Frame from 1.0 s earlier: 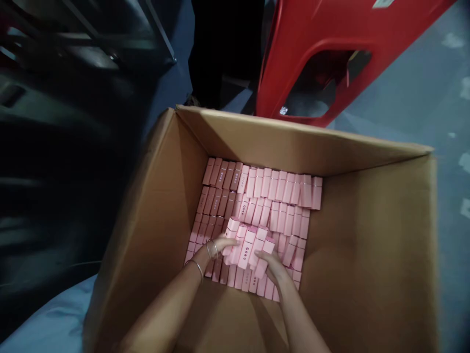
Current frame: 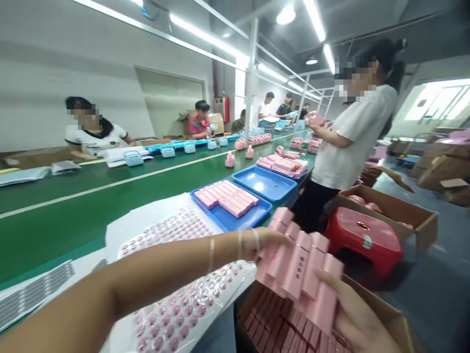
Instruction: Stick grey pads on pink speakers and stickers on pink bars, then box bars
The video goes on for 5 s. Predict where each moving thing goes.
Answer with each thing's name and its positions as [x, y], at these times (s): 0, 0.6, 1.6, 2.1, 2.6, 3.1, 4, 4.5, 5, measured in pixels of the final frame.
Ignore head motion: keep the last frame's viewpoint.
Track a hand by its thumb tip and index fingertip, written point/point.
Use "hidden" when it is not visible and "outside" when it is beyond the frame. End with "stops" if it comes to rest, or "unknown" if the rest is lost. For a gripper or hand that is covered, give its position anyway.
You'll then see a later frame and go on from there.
bunch of pink bars: [300, 270] [172, 248] [158, 254] [163, 250] stops
left hand: [275, 240]/[272, 241] [158, 241]/[158, 244] [146, 287]/[138, 260] outside/[337, 328] unknown
right hand: [289, 259]/[278, 254] [177, 233]/[183, 221] [172, 224]/[175, 211] [344, 292]/[339, 287] outside outside outside outside outside

